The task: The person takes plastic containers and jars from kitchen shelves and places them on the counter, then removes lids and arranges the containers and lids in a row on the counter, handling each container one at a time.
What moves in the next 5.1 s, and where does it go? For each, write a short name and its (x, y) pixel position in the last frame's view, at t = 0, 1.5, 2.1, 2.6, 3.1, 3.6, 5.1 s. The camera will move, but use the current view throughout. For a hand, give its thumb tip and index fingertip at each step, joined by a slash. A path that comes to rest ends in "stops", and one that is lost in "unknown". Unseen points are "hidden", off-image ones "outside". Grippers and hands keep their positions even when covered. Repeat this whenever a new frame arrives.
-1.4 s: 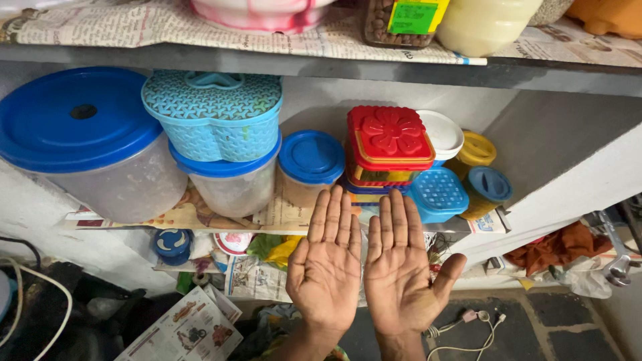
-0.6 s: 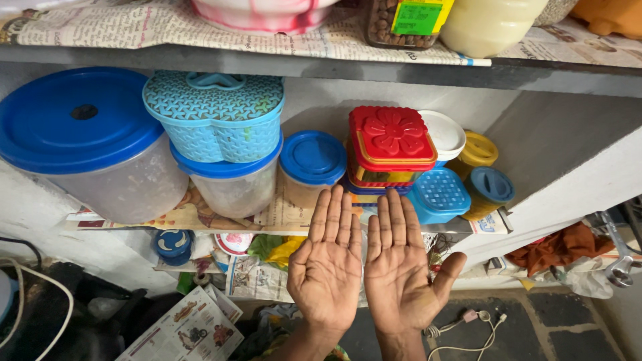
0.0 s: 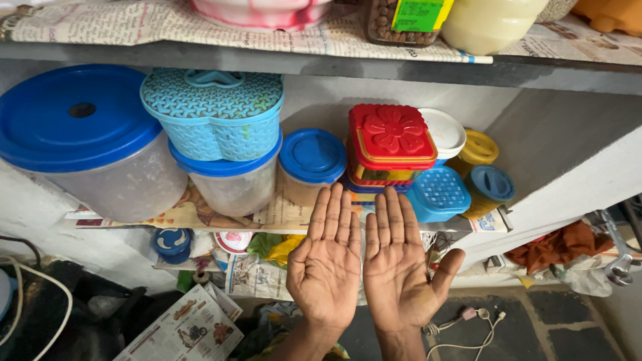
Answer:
red flower-lid container: (392, 142) (392, 142) (400, 144) (406, 143) (345, 216) outside outside
left hand: (306, 237)/(328, 188) (387, 218)/(355, 163) (368, 177)/(360, 139) (364, 204)/(359, 149) (279, 346)/(278, 229) outside unknown
right hand: (467, 250)/(400, 195) (488, 214)/(463, 172) (485, 169)/(453, 141) (492, 185)/(460, 148) (420, 280)/(404, 220) outside outside

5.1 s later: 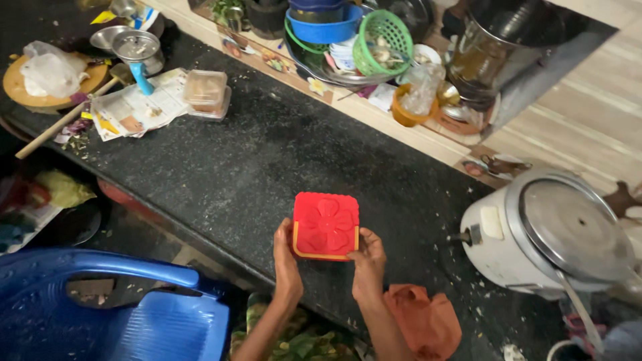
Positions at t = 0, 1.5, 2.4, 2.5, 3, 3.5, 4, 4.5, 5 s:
red flower-lid container: (326, 227) (256, 165) hidden hidden hidden hidden hidden hidden hidden
left hand: (278, 231)/(292, 218) (243, 168)/(286, 151) outside outside unknown
right hand: (349, 252)/(360, 230) (368, 197)/(350, 174) outside outside unknown

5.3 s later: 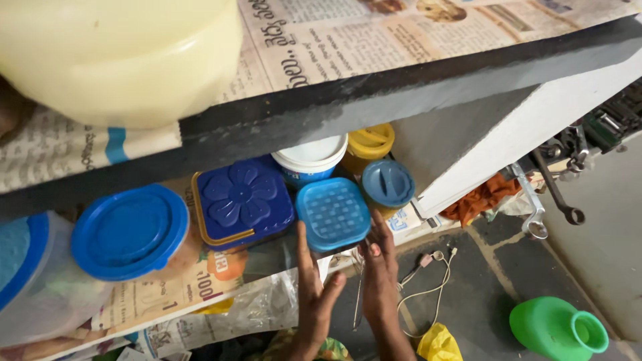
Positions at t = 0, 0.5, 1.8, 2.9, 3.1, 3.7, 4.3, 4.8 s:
light blue square container: (333, 215) (342, 240) (336, 266) outside hidden hidden hidden hidden
yellow jar with grey-blue lid: (387, 187) (387, 187) (391, 190) outside outside hidden hidden hidden
left hand: (342, 276)/(301, 226) (354, 277)/(316, 243) (361, 304)/(313, 259) outside outside unknown
right hand: (376, 245)/(378, 215) (389, 248)/(380, 230) (364, 209)/(428, 176) outside outside unknown

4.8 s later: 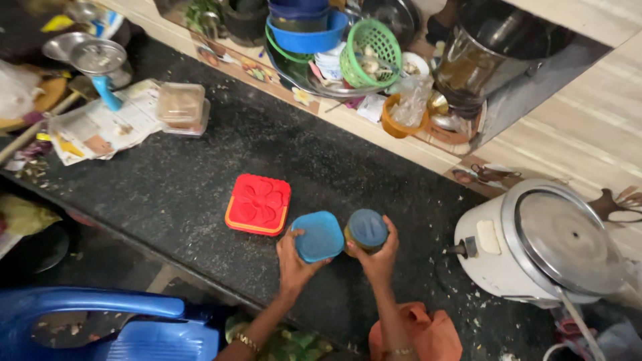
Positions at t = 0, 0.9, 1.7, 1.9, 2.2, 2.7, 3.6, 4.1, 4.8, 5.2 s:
red flower-lid container: (259, 205) (259, 205) (226, 198) (225, 200) (217, 204) (217, 204) hidden hidden hidden hidden
light blue square container: (317, 237) (289, 190) (289, 190) (289, 190) (289, 190) (289, 190) hidden hidden hidden hidden
yellow jar with grey-blue lid: (366, 231) (345, 217) (329, 212) (325, 211) (323, 210) (323, 210) hidden hidden hidden hidden
left hand: (330, 260)/(300, 230) (302, 244)/(294, 208) (261, 223)/(257, 197) (259, 225)/(258, 199) (273, 230)/(274, 206) (306, 214)/(325, 194) outside unknown
right hand: (349, 243)/(386, 218) (328, 234)/(363, 207) (314, 231)/(346, 201) (314, 229)/(341, 200) (312, 228)/(338, 199) (404, 248)/(402, 219) outside unknown

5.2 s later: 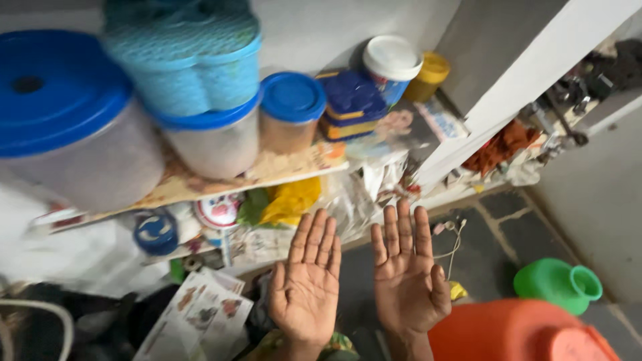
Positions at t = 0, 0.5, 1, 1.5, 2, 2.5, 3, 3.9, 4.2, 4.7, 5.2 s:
white-lidded tub: (390, 67) (390, 67) (390, 67) (390, 67) (390, 67) (392, 69) (407, 75) (421, 85) (421, 81) (416, 84) (432, 104)
yellow jar with yellow lid: (427, 75) (427, 75) (427, 75) (427, 75) (432, 69) (434, 81) (455, 92) (468, 106) (465, 106) (467, 108) (478, 110)
left hand: (275, 260)/(308, 214) (386, 195)/(401, 166) (415, 174)/(412, 151) (498, 120)/(489, 80) (456, 66)/(448, 30) (447, 64)/(446, 42) (447, 66)/(443, 57) (471, 85)/(448, 57) (474, 74)/(457, 55) (466, 80)/(451, 70) (484, 97)/(462, 83)
right hand: (439, 266)/(418, 207) (527, 201)/(502, 161) (517, 164)/(501, 128) (519, 103)/(523, 80) (460, 75)/(481, 42) (460, 73)/(478, 60) (485, 77)/(503, 65) (499, 87)/(520, 71) (498, 88)/(516, 73) (502, 90)/(520, 74) (512, 93)/(530, 77)

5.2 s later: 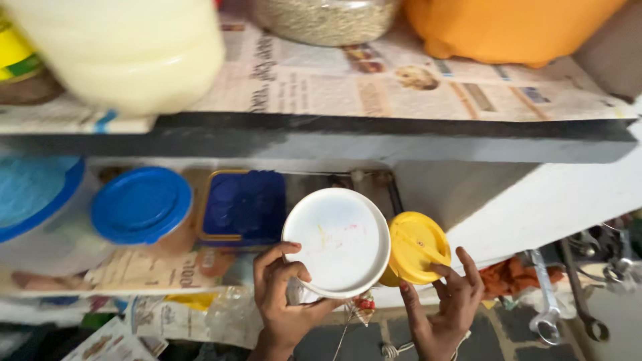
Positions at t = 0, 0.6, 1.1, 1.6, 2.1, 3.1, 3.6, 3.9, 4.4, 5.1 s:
white-lidded tub: (336, 243) outside outside hidden hidden hidden hidden hidden hidden hidden
yellow jar with yellow lid: (415, 249) outside outside hidden hidden hidden hidden hidden hidden hidden
left hand: (348, 289)/(305, 273) outside outside unknown
right hand: (407, 279)/(436, 263) outside/(254, 342) outside unknown

